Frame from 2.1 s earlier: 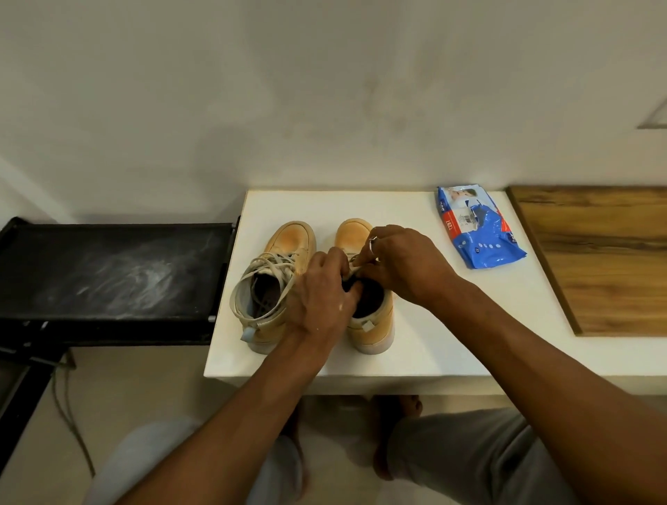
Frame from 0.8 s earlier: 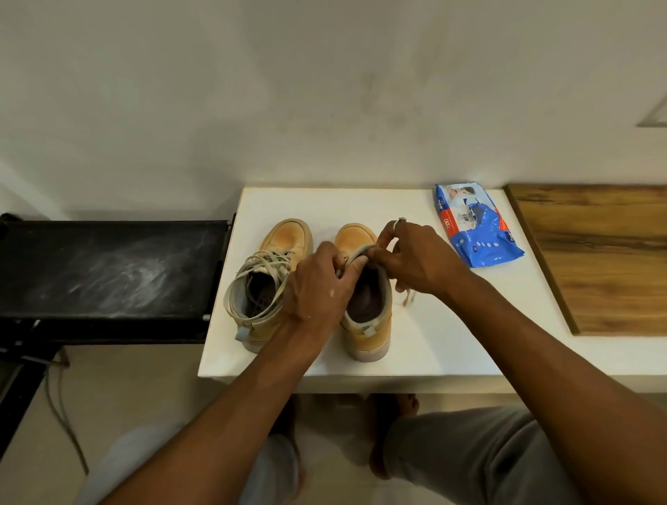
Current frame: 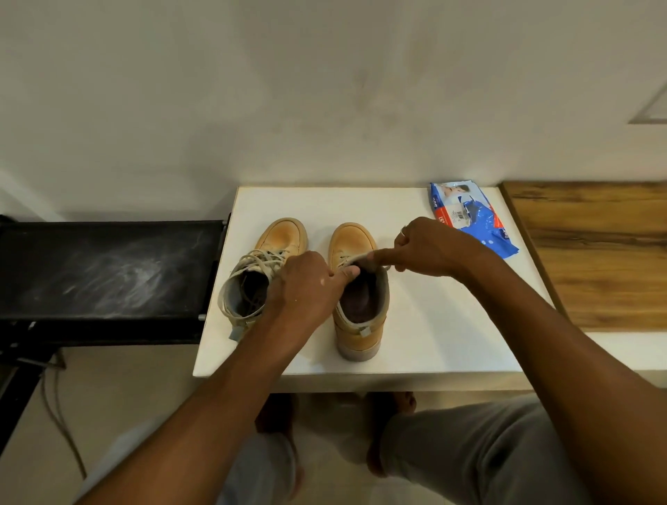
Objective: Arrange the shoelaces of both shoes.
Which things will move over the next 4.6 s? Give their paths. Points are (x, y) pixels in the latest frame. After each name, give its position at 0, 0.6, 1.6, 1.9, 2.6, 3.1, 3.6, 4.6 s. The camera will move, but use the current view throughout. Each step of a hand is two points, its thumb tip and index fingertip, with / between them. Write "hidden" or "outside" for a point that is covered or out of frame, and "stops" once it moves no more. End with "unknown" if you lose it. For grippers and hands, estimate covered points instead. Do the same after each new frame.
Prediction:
tan lace-up shoe (right foot): (359, 292) (356, 294) (359, 292) (358, 292) (357, 290) (357, 276) stops
left hand: (359, 262)/(326, 292) (302, 200)/(298, 198) (360, 236)/(355, 256) (361, 230)/(348, 266) (355, 226)/(346, 250) (331, 235)/(324, 255) (347, 239)/(353, 237) (351, 224)/(359, 228)
right hand: (368, 249)/(402, 266) (324, 210)/(307, 224) (365, 223)/(360, 219) (357, 237)/(346, 241) (354, 240)/(362, 242) (383, 237)/(391, 256) (390, 238)/(389, 249) (377, 226)/(369, 239)

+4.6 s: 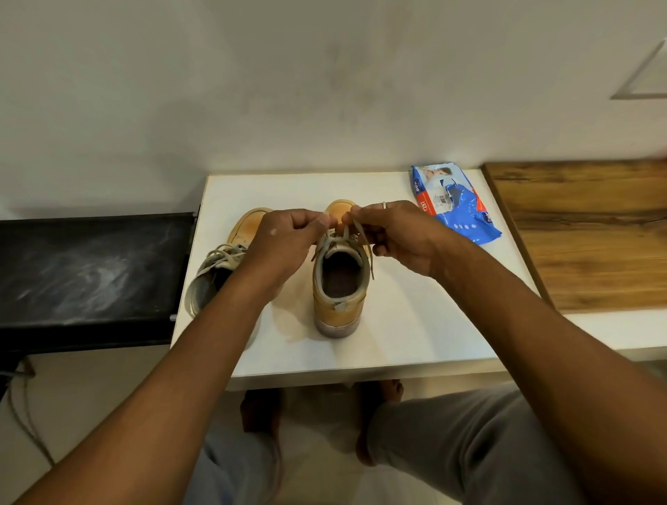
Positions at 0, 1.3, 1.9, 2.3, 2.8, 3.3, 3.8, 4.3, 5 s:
tan lace-up shoe (left foot): (230, 274) (230, 274) (230, 274) (230, 274) (230, 274) (230, 274) (230, 274) (230, 274) (220, 287)
left hand: (327, 213)/(335, 217) (339, 224)/(341, 212) (329, 225)/(329, 233) (329, 222)/(324, 233) (332, 224)/(336, 235) (325, 222)/(334, 236) (321, 235)/(322, 253) (316, 232)/(318, 240) (212, 267)/(214, 252)
right hand: (355, 214)/(348, 228) (333, 227)/(339, 223) (326, 224)/(324, 211) (328, 225)/(331, 226) (335, 246)/(342, 246) (330, 227)/(327, 221) (356, 239)/(357, 235) (342, 232)/(342, 226) (227, 255)/(248, 241)

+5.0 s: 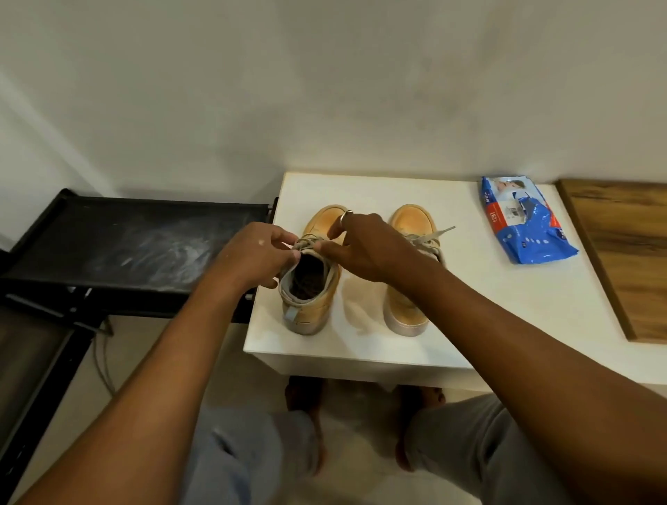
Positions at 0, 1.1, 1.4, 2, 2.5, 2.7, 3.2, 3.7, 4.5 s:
tan lace-up shoe (left foot): (314, 270) (315, 273) (315, 273) (318, 273) (323, 275) (321, 274) (323, 274) (329, 275) (333, 273)
left hand: (299, 253)/(300, 240) (221, 234)/(204, 234) (276, 229)/(257, 204) (314, 262)/(308, 251) (304, 262)/(304, 244) (284, 264)/(290, 249) (307, 264)/(322, 240) (324, 248)/(313, 229) (319, 229)/(310, 230)
right hand: (315, 243)/(330, 232) (328, 272)/(327, 248) (354, 243)/(342, 237) (325, 267)/(351, 268) (351, 256)/(343, 245) (356, 255)/(344, 260) (331, 272)/(336, 249) (333, 239)/(334, 237) (336, 236)/(352, 243)

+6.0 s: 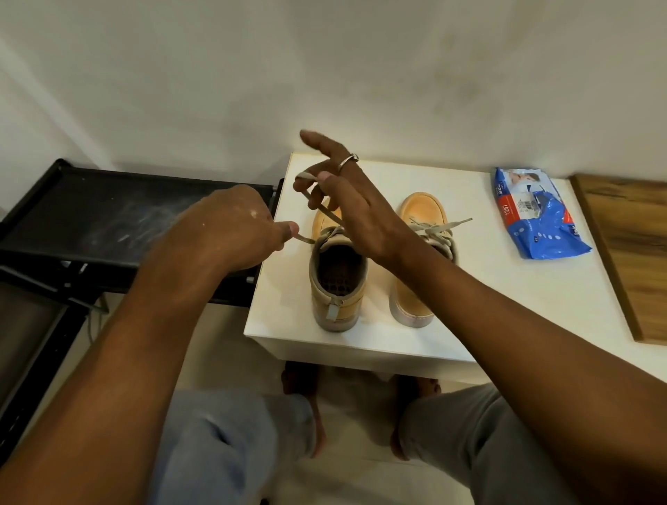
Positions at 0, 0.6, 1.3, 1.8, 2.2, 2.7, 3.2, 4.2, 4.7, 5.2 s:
left hand: (295, 221)/(271, 243) (312, 157)/(328, 170) (344, 230)/(345, 233) (335, 189)/(325, 237) (335, 188)/(332, 216) (337, 178)/(323, 207) (311, 222)/(298, 247) (327, 215)/(334, 227) (331, 224)/(334, 216) (339, 225)/(326, 221)
right hand: (322, 172)/(306, 139) (337, 179)/(328, 186) (356, 163)/(363, 161) (364, 176)/(353, 164) (343, 208)/(343, 239) (339, 194)/(351, 222) (381, 222)/(400, 228) (361, 229)/(381, 242) (358, 197)/(343, 214) (342, 219)/(345, 221)

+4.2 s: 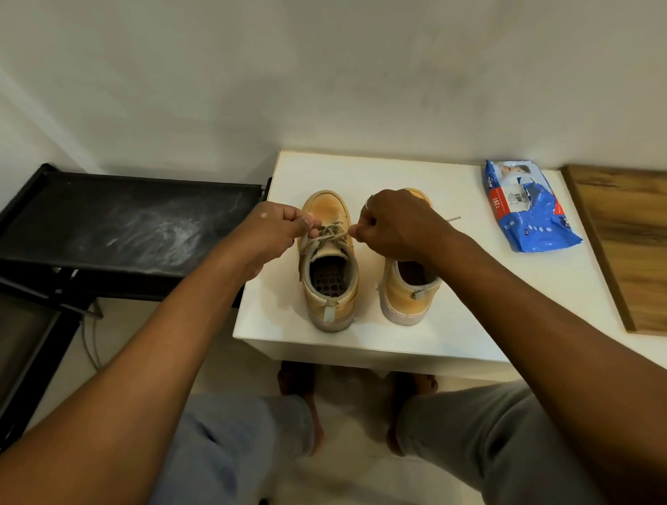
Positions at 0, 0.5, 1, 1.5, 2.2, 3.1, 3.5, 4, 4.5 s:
left hand: (313, 214)/(320, 225) (316, 223)/(319, 215) (325, 224)/(311, 220) (329, 223)/(329, 208) (319, 218)/(310, 233) (316, 214)/(317, 236) (311, 228)/(292, 255) (307, 222)/(304, 240) (332, 266)/(318, 238)
right hand: (347, 227)/(368, 240) (342, 195)/(328, 213) (328, 217)/(331, 220) (324, 220)/(328, 213) (315, 224)/(322, 230) (319, 223)/(324, 218) (339, 238)/(345, 238) (342, 238)/(342, 224) (418, 254)/(443, 225)

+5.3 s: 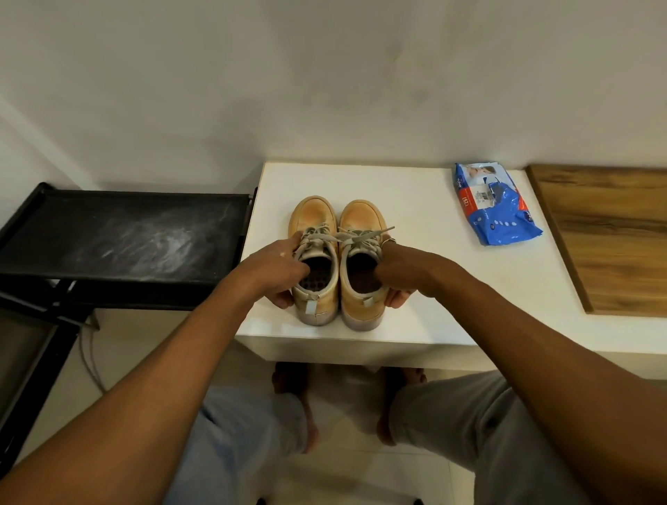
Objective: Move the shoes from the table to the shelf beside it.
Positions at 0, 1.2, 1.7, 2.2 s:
tan lace-up shoe (right foot): (362, 263) (177, 219) (168, 232) (168, 233)
tan lace-up shoe (left foot): (315, 260) (125, 218) (122, 233) (125, 236)
left hand: (306, 269)/(305, 235) (106, 225)/(122, 212) (98, 237)/(115, 223) (108, 236)/(117, 230)
right hand: (379, 277)/(375, 281) (187, 217)/(188, 212) (176, 231)/(182, 222) (168, 230)/(185, 226)

